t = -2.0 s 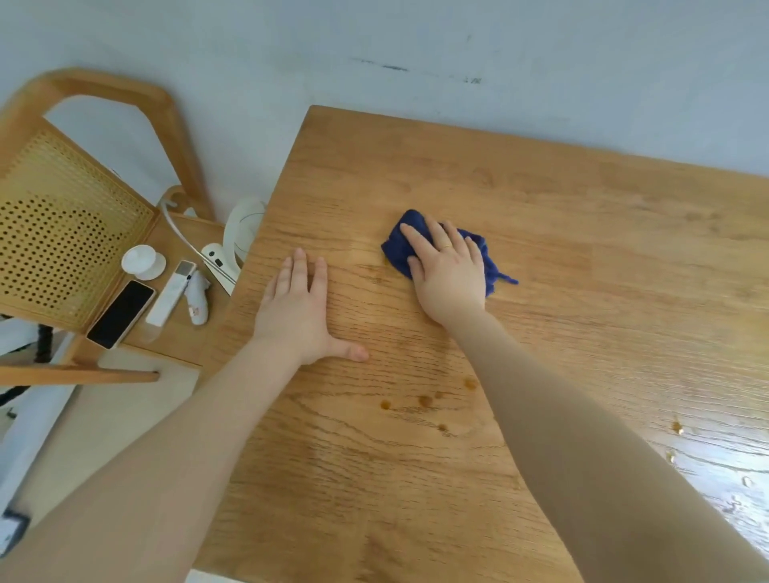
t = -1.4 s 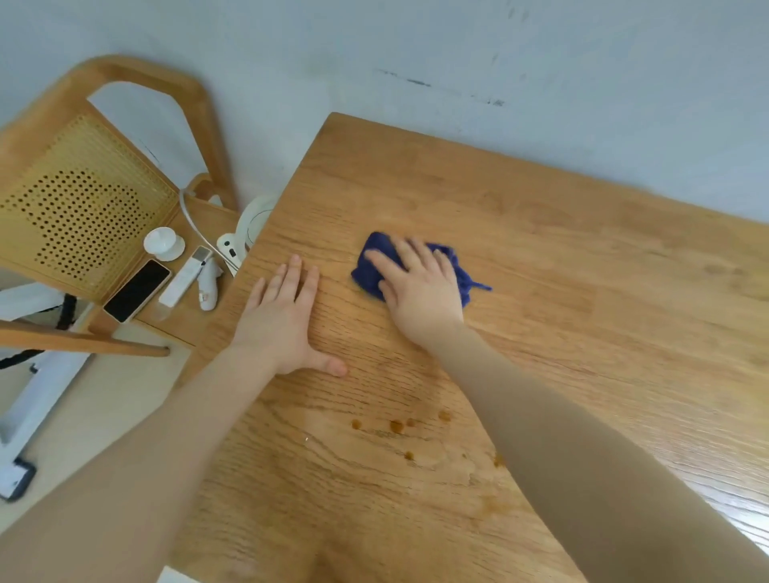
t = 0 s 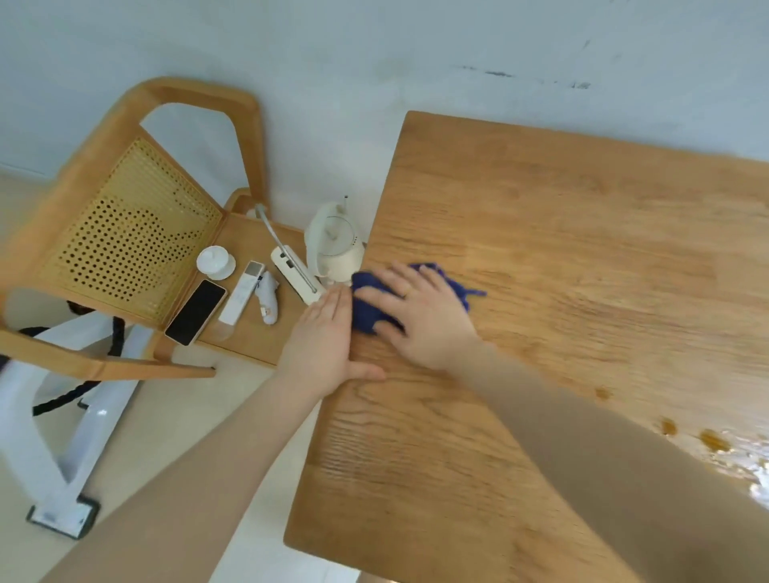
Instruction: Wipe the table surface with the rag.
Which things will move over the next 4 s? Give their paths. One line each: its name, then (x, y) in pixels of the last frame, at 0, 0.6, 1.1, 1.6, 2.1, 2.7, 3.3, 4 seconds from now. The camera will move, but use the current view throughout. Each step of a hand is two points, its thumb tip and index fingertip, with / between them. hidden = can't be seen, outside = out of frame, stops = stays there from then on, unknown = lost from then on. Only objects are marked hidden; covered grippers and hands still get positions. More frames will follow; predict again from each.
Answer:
blue rag: (406, 298) (420, 306) (421, 300) (428, 346) (465, 381) (496, 367) (551, 329) (595, 308)
left hand: (393, 370)/(349, 273) (396, 372)/(356, 279) (392, 369)/(340, 291) (390, 368)/(343, 289) (426, 437)/(382, 318) (440, 434)/(383, 320) (498, 458)/(470, 327) (509, 459)/(478, 328)
right hand: (377, 319)/(363, 288) (393, 317)/(380, 296) (399, 306)/(385, 287) (399, 367)/(388, 336) (434, 405)/(423, 374) (472, 386)/(453, 355) (531, 335)/(509, 303) (572, 310)/(557, 276)

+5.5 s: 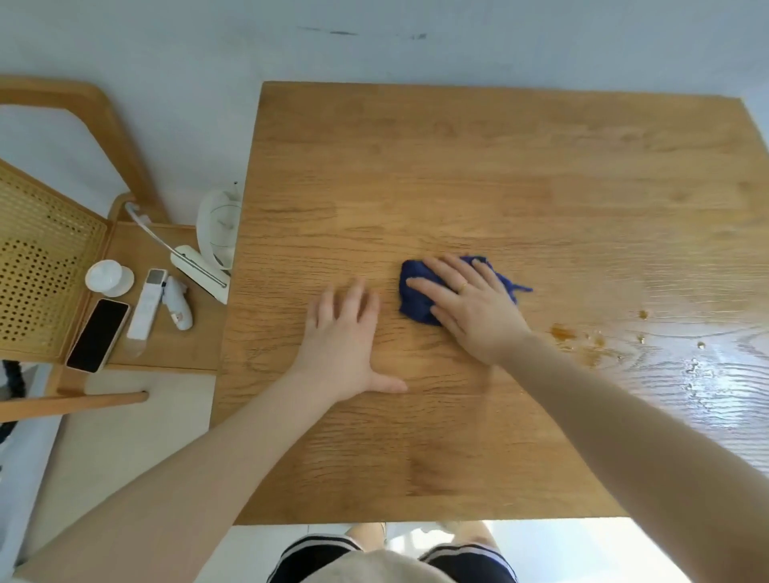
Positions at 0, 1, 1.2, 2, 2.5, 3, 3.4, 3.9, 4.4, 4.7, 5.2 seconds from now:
blue rag: (453, 288) (520, 312) (529, 220) (553, 288) (584, 253) (612, 259) (607, 315) (639, 322) (664, 317) (673, 242) (691, 260)
left hand: (413, 383)/(375, 282) (498, 375)/(437, 281) (501, 379)/(436, 281) (496, 375)/(475, 291) (528, 376)/(505, 277) (543, 377)/(516, 276) (545, 378)/(512, 275) (601, 374)/(573, 278) (640, 363)/(592, 274) (632, 366)/(586, 276) (631, 364)/(584, 277)
right hand: (434, 302)/(415, 279) (510, 333)/(479, 321) (510, 226)/(492, 211) (530, 293)/(513, 273) (561, 249)/(552, 224) (592, 252)/(584, 227) (591, 324)/(562, 299) (626, 338)/(592, 316) (650, 337)/(616, 314) (651, 247)/(634, 223) (670, 262)/(652, 238)

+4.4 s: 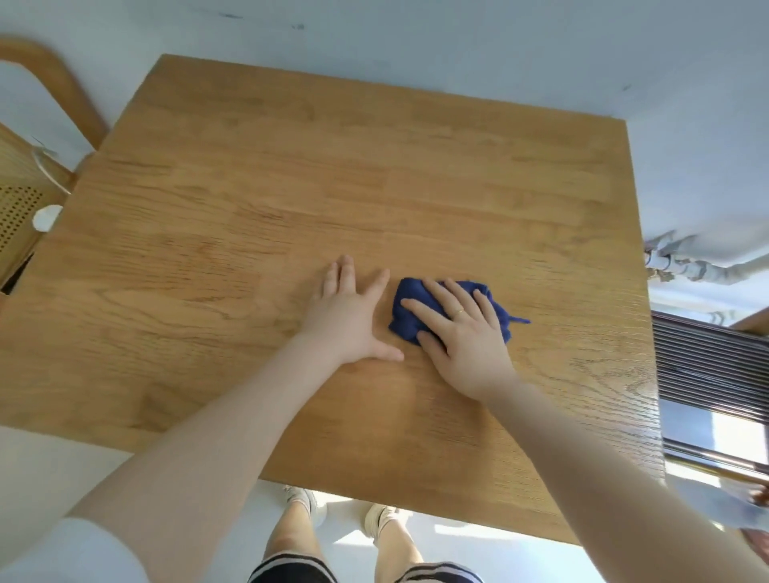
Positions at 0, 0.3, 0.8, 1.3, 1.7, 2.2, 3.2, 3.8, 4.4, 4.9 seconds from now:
blue rag: (447, 313) (493, 246) (506, 265) (493, 297) (503, 335) (574, 326) (607, 370) (604, 367) (576, 431) (536, 404)
left hand: (407, 352)/(386, 260) (406, 355)/(386, 262) (407, 355)/(386, 263) (406, 353)/(385, 262) (404, 356)/(400, 260) (507, 385)/(482, 301) (529, 415)/(486, 304) (494, 491)/(472, 376) (489, 494)/(470, 377) (476, 481)/(456, 368)
right hand: (423, 328)/(408, 304) (469, 247)/(461, 223) (483, 264)/(476, 240) (473, 305)/(457, 282) (481, 349)/(458, 321) (544, 338)/(532, 307) (567, 404)/(565, 343) (574, 364)/(567, 327) (529, 442)/(517, 399) (493, 397)/(488, 359)

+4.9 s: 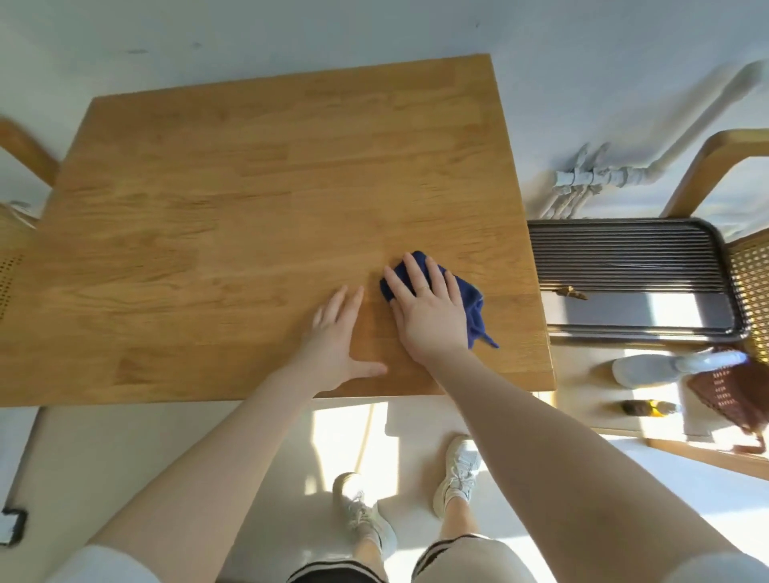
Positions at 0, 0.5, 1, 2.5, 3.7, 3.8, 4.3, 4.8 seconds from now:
blue rag: (435, 297) (408, 306) (369, 322) (311, 357) (256, 348) (252, 322) (223, 363) (159, 366)
left hand: (389, 363)/(359, 280) (308, 371)/(273, 297) (295, 370)/(277, 294) (269, 370)/(229, 298) (194, 386)/(166, 300) (176, 390)/(165, 301) (168, 390)/(154, 300) (96, 389)/(81, 307)
right hand: (397, 298)/(391, 271) (369, 307)/(365, 284) (331, 322)/(336, 303) (277, 373)/(275, 347) (230, 371)/(229, 353) (226, 340)/(225, 320) (194, 385)/(197, 365) (141, 388)/(122, 358)

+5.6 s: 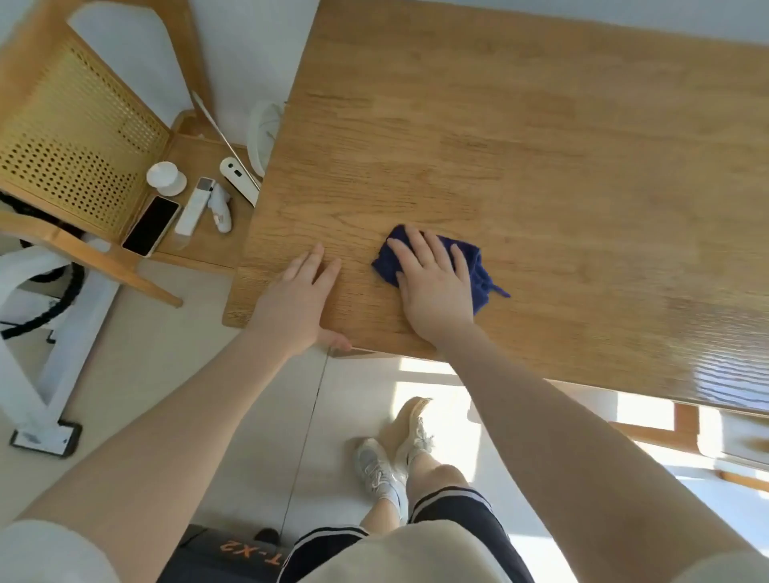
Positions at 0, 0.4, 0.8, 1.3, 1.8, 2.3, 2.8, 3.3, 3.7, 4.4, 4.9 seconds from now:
blue rag: (433, 268) (404, 289) (407, 235) (381, 237) (329, 230) (289, 260) (347, 294) (342, 314) (354, 270) (337, 34) (323, 39)
left hand: (356, 340)/(338, 249) (356, 341)/(335, 249) (361, 328)/(335, 249) (278, 316)/(257, 234) (256, 329)/(245, 236) (243, 328)/(245, 225) (261, 331)/(264, 241) (274, 330)/(278, 251) (262, 256)/(270, 211) (265, 10)/outside (264, 15)/outside
right hand: (403, 271)/(393, 242) (378, 316)/(362, 289) (380, 246)/(361, 214) (348, 242)/(339, 211) (299, 228)/(298, 198) (259, 271)/(247, 244) (315, 305)/(314, 279) (312, 331)/(303, 303) (325, 284)/(319, 246) (314, 37)/(314, 20) (291, 54)/(312, 74)

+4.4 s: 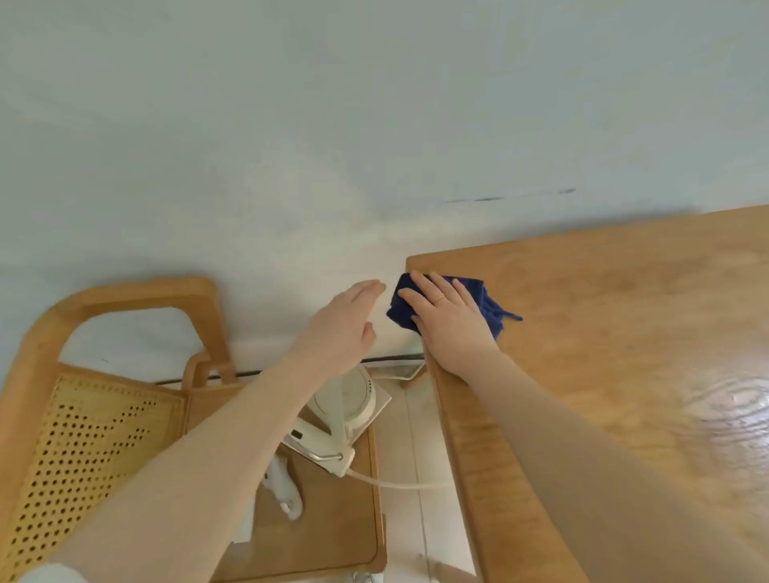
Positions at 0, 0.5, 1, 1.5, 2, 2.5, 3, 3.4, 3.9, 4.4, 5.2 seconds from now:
blue rag: (445, 305) (437, 322) (458, 411) (469, 454) (496, 502) outside outside outside outside outside outside
left hand: (366, 317)/(382, 276) (351, 309)/(371, 275) (392, 331)/(432, 290) (400, 342)/(437, 293) (394, 348)/(434, 295) (413, 499)/(471, 455) outside/(529, 562) outside outside outside outside
right hand: (417, 315)/(406, 293) (409, 355)/(430, 362) (432, 461)/(447, 457) (446, 509)/(458, 505) (453, 562)/(466, 557) outside outside outside outside outside outside

